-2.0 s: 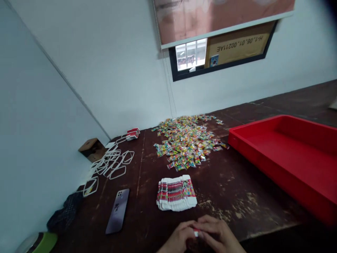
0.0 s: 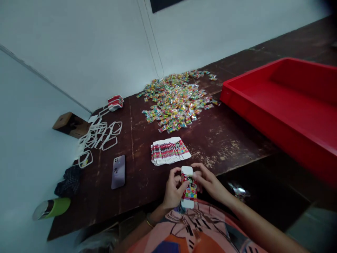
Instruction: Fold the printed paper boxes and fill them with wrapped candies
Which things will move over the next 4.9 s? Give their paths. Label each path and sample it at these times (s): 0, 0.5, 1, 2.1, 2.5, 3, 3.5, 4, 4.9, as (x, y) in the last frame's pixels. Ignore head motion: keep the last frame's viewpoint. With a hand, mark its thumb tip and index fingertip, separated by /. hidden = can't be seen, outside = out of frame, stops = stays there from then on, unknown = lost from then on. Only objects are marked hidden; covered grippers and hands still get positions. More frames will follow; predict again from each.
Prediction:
printed paper candy box: (189, 188) (190, 199) (189, 201) (182, 170) (186, 175) (185, 178) (186, 175) (188, 181) hidden
left hand: (189, 181)/(183, 171) (189, 190)/(185, 174) (185, 196)/(192, 180) (188, 174)/(186, 170) (193, 182)/(191, 171) (181, 166)/(191, 175) (186, 173)/(191, 167) (191, 177)/(196, 173) (173, 166)/(180, 166)
right hand: (193, 176)/(191, 171) (195, 191)/(192, 189) (189, 191)/(183, 191) (207, 183)/(199, 180) (188, 166)/(187, 167) (193, 172)/(191, 171) (188, 167)/(184, 167) (193, 173)/(188, 173) (186, 159)/(182, 161)

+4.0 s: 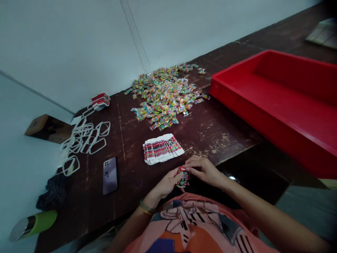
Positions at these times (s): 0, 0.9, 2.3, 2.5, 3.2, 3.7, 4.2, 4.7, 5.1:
printed paper candy box: (176, 145) (170, 146) (179, 172) (183, 181) (185, 199) (182, 194) (186, 191) (178, 191) (157, 179)
left hand: (185, 174)/(190, 169) (166, 165)/(174, 164) (187, 178)/(186, 179) (184, 178)/(180, 167) (184, 191)/(188, 182) (181, 192)/(186, 184) (186, 193)/(190, 186) (179, 190)/(179, 181) (161, 181)/(162, 177)
right hand: (186, 170)/(181, 170) (179, 156)/(175, 158) (184, 179)/(183, 178) (190, 176)/(187, 169) (184, 188)/(183, 188) (179, 186)/(177, 185) (182, 180)/(182, 183) (180, 136)/(175, 135) (187, 148)/(184, 136)

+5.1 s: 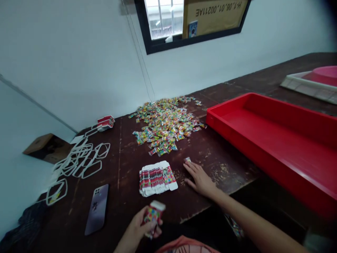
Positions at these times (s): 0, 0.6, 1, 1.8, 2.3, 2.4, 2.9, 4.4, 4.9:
printed paper candy box: (153, 218) (186, 205) (184, 214) (185, 209) (192, 217) (193, 219) (191, 219) hidden hidden
printed paper candy box: (169, 175) (169, 175) (169, 175) (169, 175) (169, 175) (169, 175) (169, 175) (164, 203) hidden
wrapped candy: (187, 161) (191, 191) hidden hidden hidden hidden hidden hidden hidden
left hand: (157, 221)/(159, 214) (191, 220)/(191, 207) (179, 201)/(189, 208) (184, 203)/(190, 197) (193, 210)/(198, 205) (194, 212)/(200, 207) (193, 215)/(198, 209) (166, 204)/(173, 198) unknown
right hand: (187, 178)/(184, 165) (194, 193)/(193, 191) (191, 203)/(189, 197) (188, 200)/(182, 198) (198, 207)/(192, 205) (199, 207)/(192, 205) (195, 208)/(190, 207) (178, 207)/(171, 205) unknown

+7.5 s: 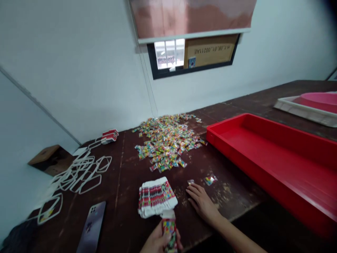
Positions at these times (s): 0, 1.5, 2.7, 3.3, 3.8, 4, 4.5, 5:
printed paper candy box: (169, 232) (178, 228) hidden hidden hidden hidden hidden hidden
printed paper candy box: (168, 191) (168, 191) (168, 191) (173, 234) (181, 249) outside outside outside
left hand: (170, 234)/(174, 223) (181, 226)/(185, 217) (175, 224)/(180, 222) (181, 237)/(182, 233) (192, 250)/(185, 252) (182, 239)/(177, 227) outside/(183, 230) outside/(187, 241)
right hand: (192, 198)/(185, 191) (183, 228)/(176, 229) (191, 218)/(185, 206) (180, 233)/(173, 222) (185, 239)/(187, 242) (188, 240)/(188, 230) outside outside

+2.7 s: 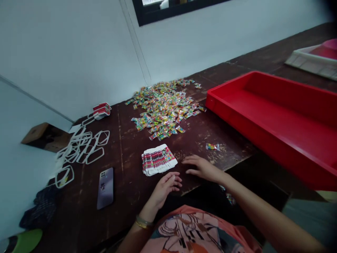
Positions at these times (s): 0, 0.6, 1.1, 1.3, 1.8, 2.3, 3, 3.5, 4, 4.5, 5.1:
printed paper candy box: (169, 155) (174, 184) (181, 192) (183, 195) (187, 203) (185, 205) (165, 190) (178, 183) (184, 189) stops
wrapped candy: (213, 147) (213, 147) (213, 147) (213, 147) (213, 147) (213, 147) (195, 180) (191, 170) hidden hidden hidden
left hand: (176, 177)/(180, 175) (180, 185)/(181, 182) (190, 192)/(184, 193) (182, 186)/(177, 179) (185, 198)/(182, 180) (182, 202)/(186, 187) (165, 196)/(163, 191) (182, 193)/(181, 184) (188, 198)/(187, 180) (176, 178)/(187, 185) (183, 185)/(186, 177)
right hand: (189, 171)/(184, 163) (180, 183)/(174, 175) (184, 186)/(186, 188) (187, 186)/(186, 180) (188, 196)/(184, 195) (185, 195)/(178, 195) (201, 182)/(195, 174) (193, 171)/(186, 169) (192, 179)/(181, 178) (186, 178)/(185, 175) (185, 178)/(180, 178)

